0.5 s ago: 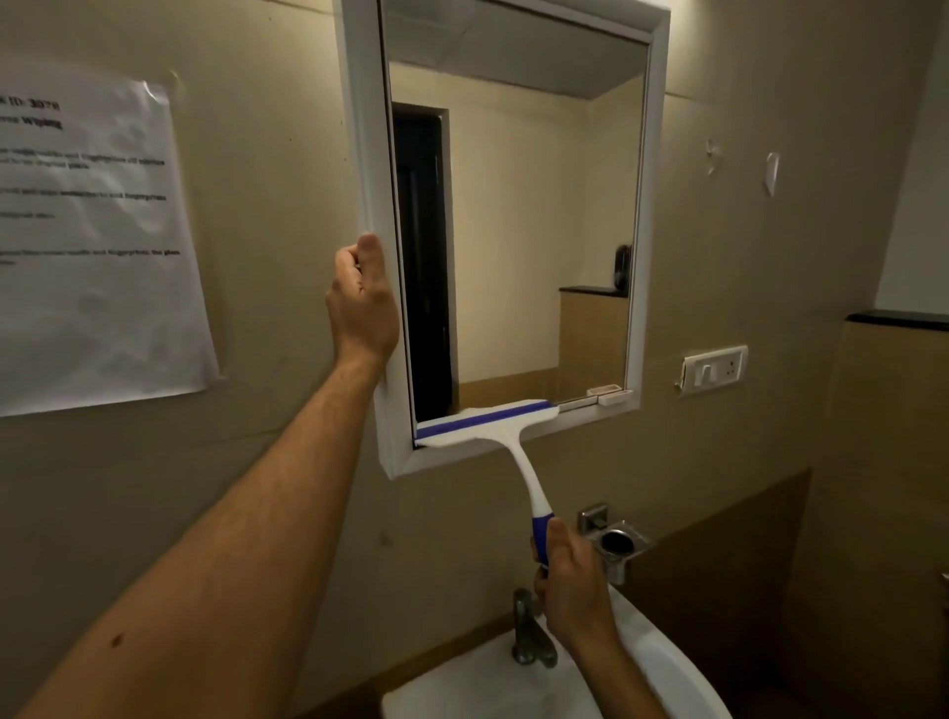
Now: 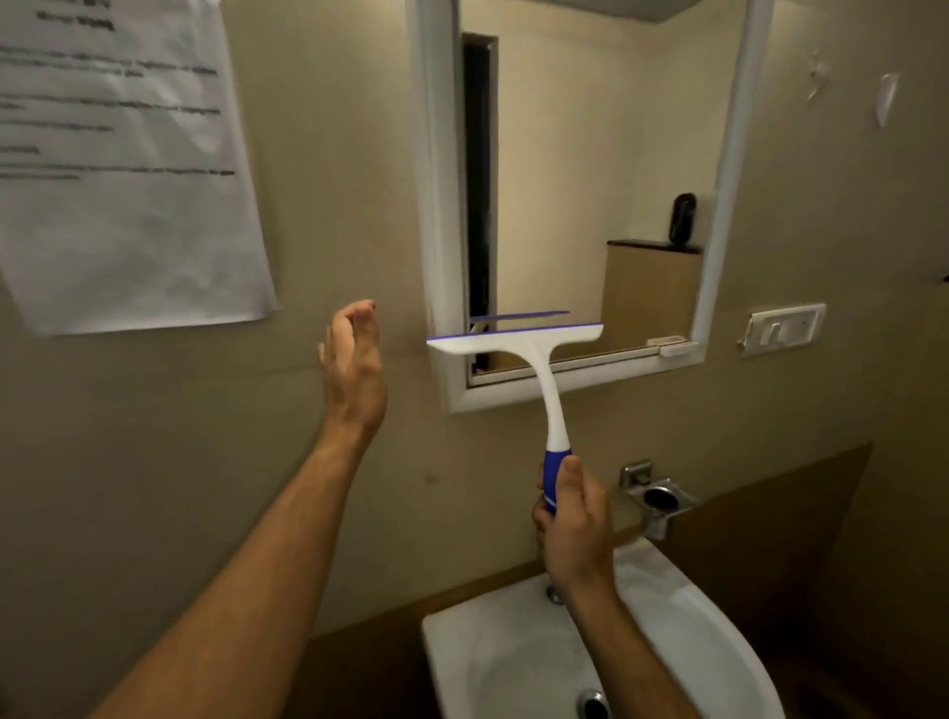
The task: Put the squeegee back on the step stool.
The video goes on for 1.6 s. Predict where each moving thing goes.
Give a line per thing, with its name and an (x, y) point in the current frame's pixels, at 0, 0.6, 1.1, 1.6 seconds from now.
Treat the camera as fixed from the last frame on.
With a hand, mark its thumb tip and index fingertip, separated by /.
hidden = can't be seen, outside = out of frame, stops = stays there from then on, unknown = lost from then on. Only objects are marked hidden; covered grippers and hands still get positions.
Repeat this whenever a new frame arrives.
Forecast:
white squeegee with blue handle: (553, 408) outside outside outside
left hand: (357, 311)/(372, 307) outside outside outside
right hand: (568, 459)/(535, 479) outside outside outside

